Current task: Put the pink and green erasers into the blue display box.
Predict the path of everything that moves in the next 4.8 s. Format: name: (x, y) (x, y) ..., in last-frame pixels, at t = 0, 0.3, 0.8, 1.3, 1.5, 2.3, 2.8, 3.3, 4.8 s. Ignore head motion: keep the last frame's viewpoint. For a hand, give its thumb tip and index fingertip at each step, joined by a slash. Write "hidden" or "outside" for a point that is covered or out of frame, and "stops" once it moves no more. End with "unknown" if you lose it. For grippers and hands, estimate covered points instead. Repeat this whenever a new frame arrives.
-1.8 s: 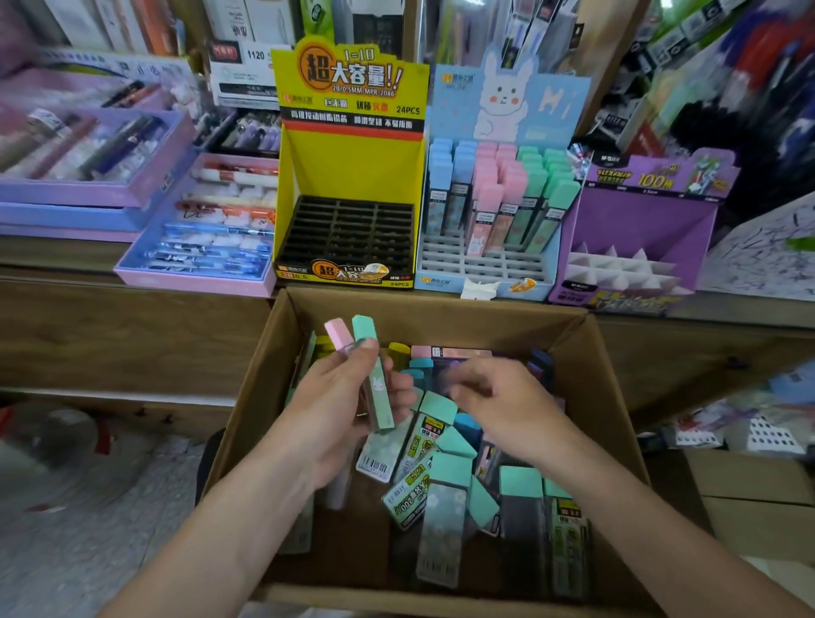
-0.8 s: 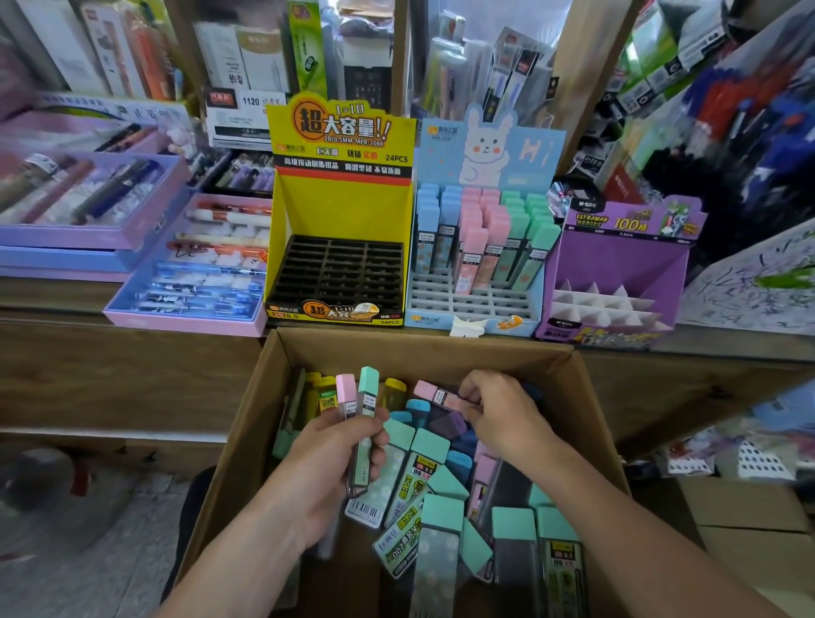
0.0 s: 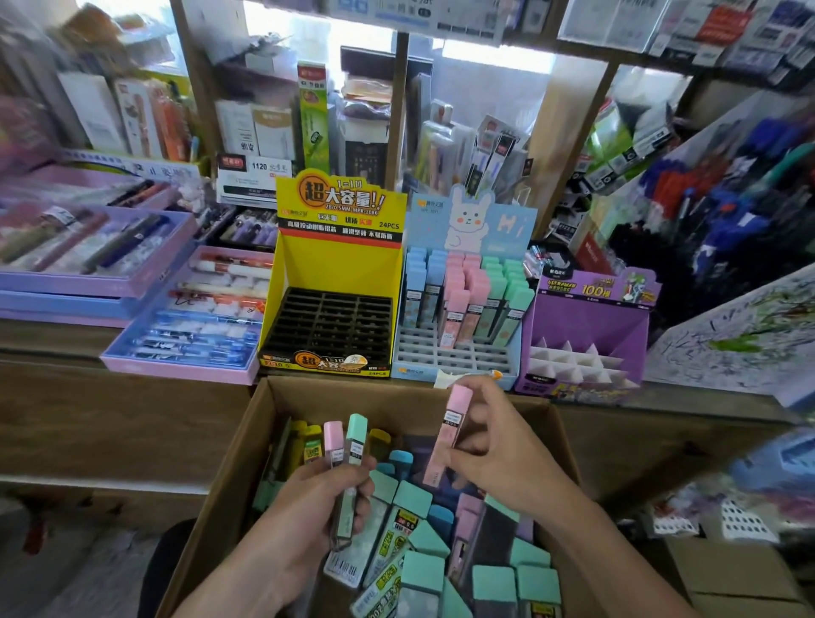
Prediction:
slim green-capped case: (350, 478) (353, 471) (362, 442) (371, 447) (372, 446) (391, 446) (447, 401) (512, 312) (510, 319)
slim pink-capped case: (334, 449) (335, 441) (336, 416) (344, 421) (344, 419) (361, 422) (370, 461) (361, 462) (366, 467)
slim pink-capped case: (447, 436) (464, 403) (487, 337) (476, 318) (472, 319) (478, 312) stops
left hand: (370, 470)/(380, 467) (374, 459)/(386, 461) (375, 428)/(393, 426) (379, 431)/(400, 434) (374, 430)/(403, 433) (394, 433)/(425, 438) (400, 440)/(415, 445) (374, 434)/(397, 444) (384, 439)/(401, 456)
right hand: (437, 457)/(443, 389) (477, 385)/(471, 373) (499, 311)/(499, 302) (490, 300)/(489, 287) (491, 300)/(482, 296) (430, 378)/(422, 362) (461, 360)/(460, 344) (534, 291)/(530, 281) (506, 288)/(497, 285)

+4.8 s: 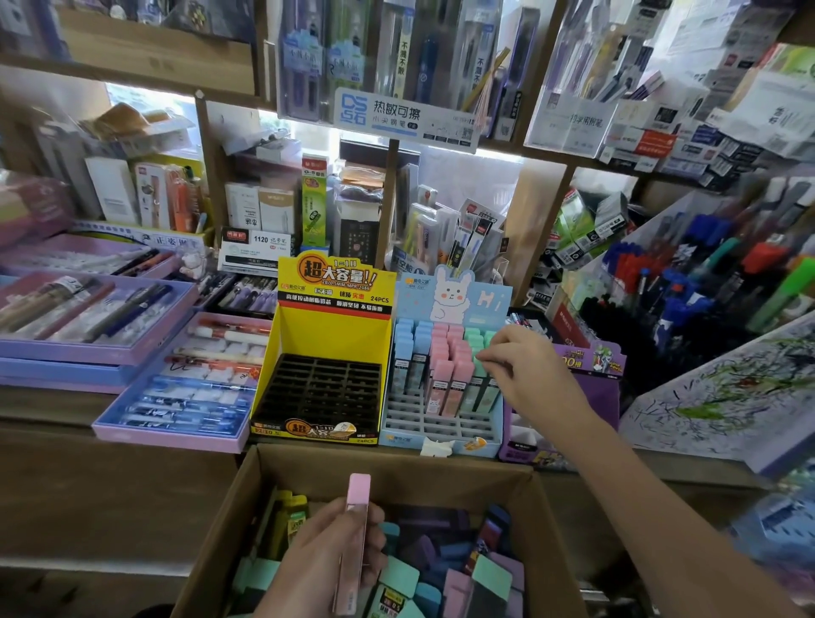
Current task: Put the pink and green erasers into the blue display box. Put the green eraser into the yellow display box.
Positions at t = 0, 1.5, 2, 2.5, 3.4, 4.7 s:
slim pink-capped case: (353, 542) (453, 389) (462, 394) (446, 398) (460, 396) (460, 396)
left hand: (371, 510)/(388, 529) (450, 387)/(458, 387) (459, 393)/(458, 394) (427, 409)/(433, 388) (426, 414)/(440, 401) outside/(343, 614)
right hand: (486, 359)/(479, 355) (454, 541)/(447, 533) (453, 540)/(449, 534) (449, 533)/(446, 533) (452, 534)/(446, 528) outside

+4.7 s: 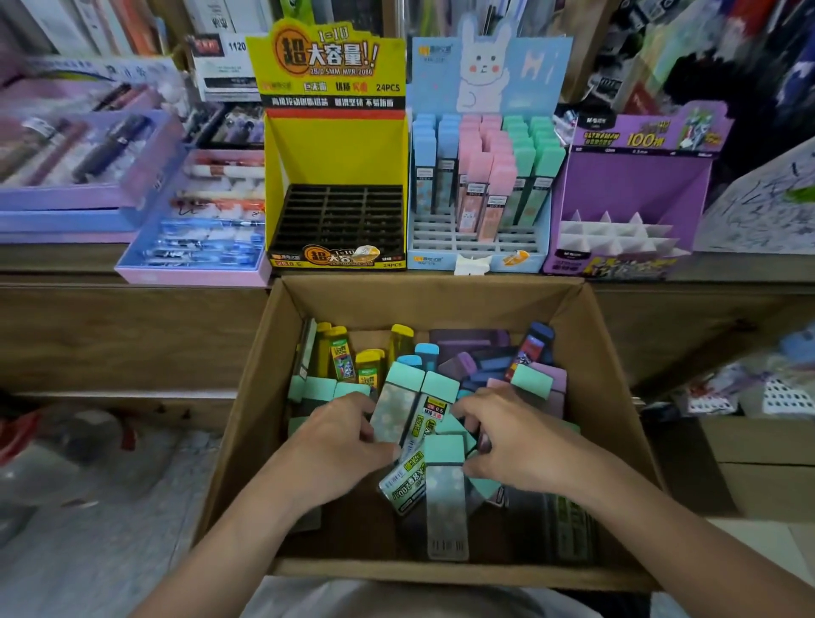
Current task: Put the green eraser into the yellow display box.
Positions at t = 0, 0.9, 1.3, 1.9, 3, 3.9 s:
wide green-capped floral case: (446, 497) (446, 497) (423, 477) (423, 486) (409, 390) (270, 127)
wide green-capped labelled case: (413, 475) (400, 475) (389, 492) hidden (350, 373) (98, 229)
wide green-capped floral case: (395, 405) (404, 434) (409, 422) (415, 418) (386, 333) (235, 224)
left hand: (402, 444)/(389, 413) (404, 485)/(389, 443) (418, 496)/(404, 458) (430, 502)/(409, 454) (412, 397)/(416, 371) (290, 285)/(273, 252)
right hand: (457, 461)/(448, 417) (484, 471)/(441, 425) (445, 456)/(442, 397) (426, 481)/(426, 416) (426, 394)/(429, 355) (342, 134)/(343, 143)

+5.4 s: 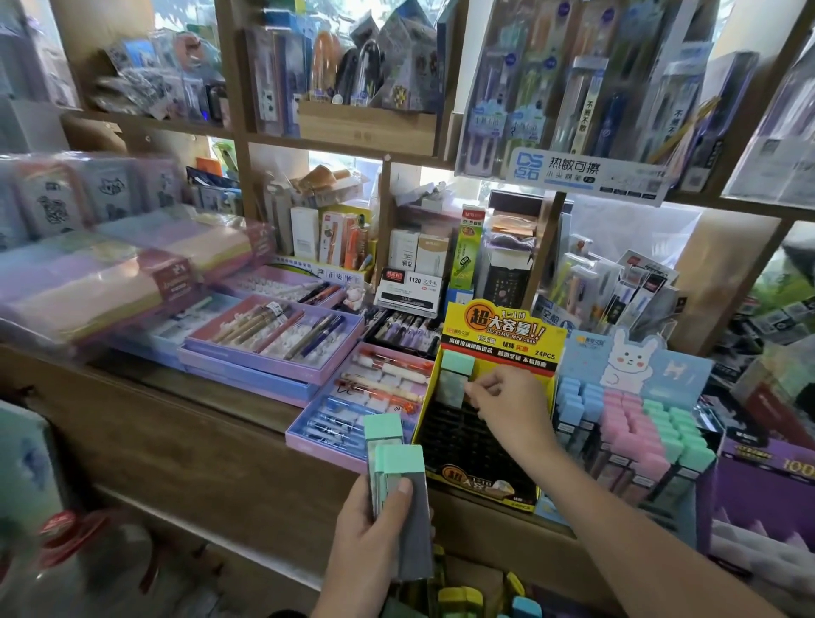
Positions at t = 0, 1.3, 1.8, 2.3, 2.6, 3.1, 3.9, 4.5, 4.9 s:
wide green-capped floral case: (452, 380) (475, 365) stops
wide green-capped floral case: (406, 510) (450, 498) (460, 456) (461, 375) (454, 381) stops
wide green-capped labelled case: (381, 482) (409, 519) (403, 513) (393, 511) (395, 510) (407, 507) (434, 499) (504, 392) (500, 382)
wide green-capped floral case: (383, 436) (393, 435) (383, 433) (379, 436) (380, 435) (379, 444) (392, 464) (396, 476) (399, 477)
left hand: (407, 479)/(404, 462) (444, 513)/(427, 473) (405, 483)/(408, 470) (389, 489)/(401, 474) (390, 489)/(402, 474) (402, 486)/(408, 473) (410, 479)/(413, 464) (400, 485)/(409, 473) (404, 489)/(415, 477)
right hand: (467, 381)/(471, 397) (441, 465)/(427, 450) (471, 427)/(467, 421) (481, 371)/(479, 364) (475, 374)/(472, 362) (469, 379)/(470, 381) (435, 454)/(433, 449) (520, 371)/(520, 365) (514, 369)/(511, 359)

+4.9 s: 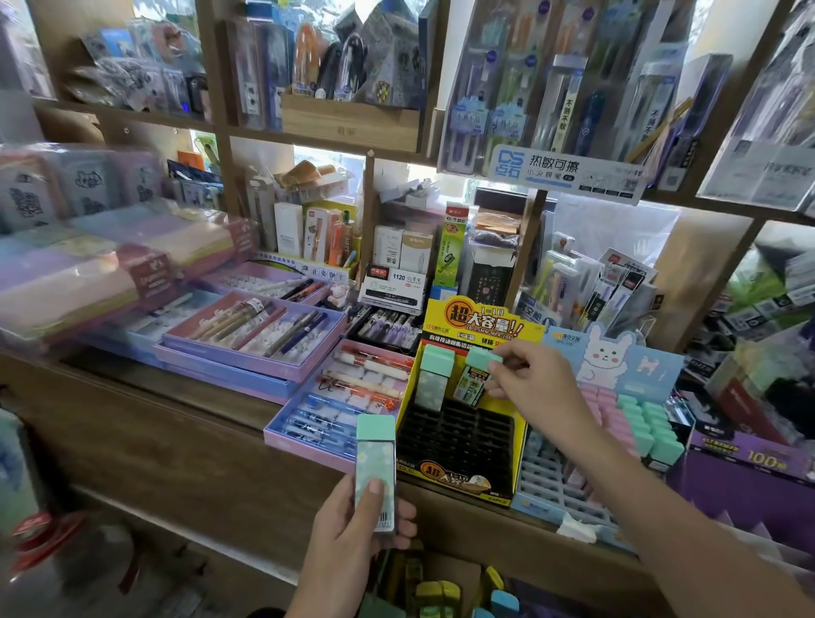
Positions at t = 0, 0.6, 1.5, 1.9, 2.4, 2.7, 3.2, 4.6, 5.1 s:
wide green-capped floral case: (376, 473) (377, 475) (390, 480) (444, 418) (445, 374) (433, 381) (428, 380) (431, 389) (431, 389)
left hand: (380, 485)/(392, 472) (381, 485)/(392, 474) (397, 486)/(405, 472) (430, 545)/(429, 541) (450, 592)/(452, 576) (451, 591)/(454, 583) (452, 592)/(454, 582) outside/(427, 616) outside/(405, 597)
right hand: (492, 365)/(489, 356) (482, 365)/(477, 362) (400, 437)/(396, 423) (453, 387)/(454, 375) (461, 355)/(460, 346) (448, 365)/(445, 356) (443, 359)/(440, 352) outside outside

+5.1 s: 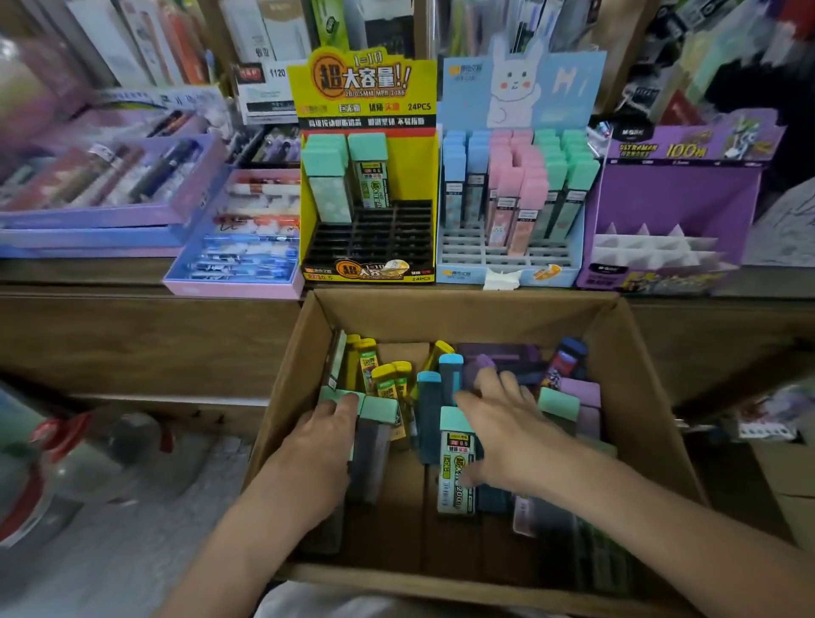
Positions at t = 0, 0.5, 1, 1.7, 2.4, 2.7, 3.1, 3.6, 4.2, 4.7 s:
wide green-capped labelled case: (456, 461) (442, 485) (410, 465) (431, 507) (425, 459) (435, 419) (434, 386) (422, 312) (367, 163) (356, 164)
bunch of wide green-capped cases: (357, 459) (355, 459) (345, 456) (374, 500) (377, 474) (385, 445) (395, 415) (359, 381) (324, 335) (317, 332)
left hand: (347, 463)/(355, 380) (348, 464)/(366, 409) (349, 417)/(361, 379) (395, 484)/(387, 443) (399, 459)/(393, 432) (405, 422)/(399, 396) (413, 381)/(422, 370) (377, 355)/(380, 346) (343, 313)/(348, 307) (338, 306)/(344, 304)
right hand: (458, 478)/(454, 396) (434, 477)/(430, 428) (383, 442)/(383, 405) (404, 483)/(408, 457) (419, 434)/(410, 414) (416, 388)/(410, 380) (423, 355)/(407, 353) (431, 284)/(427, 271) (385, 139)/(381, 124) (372, 140)/(368, 126)

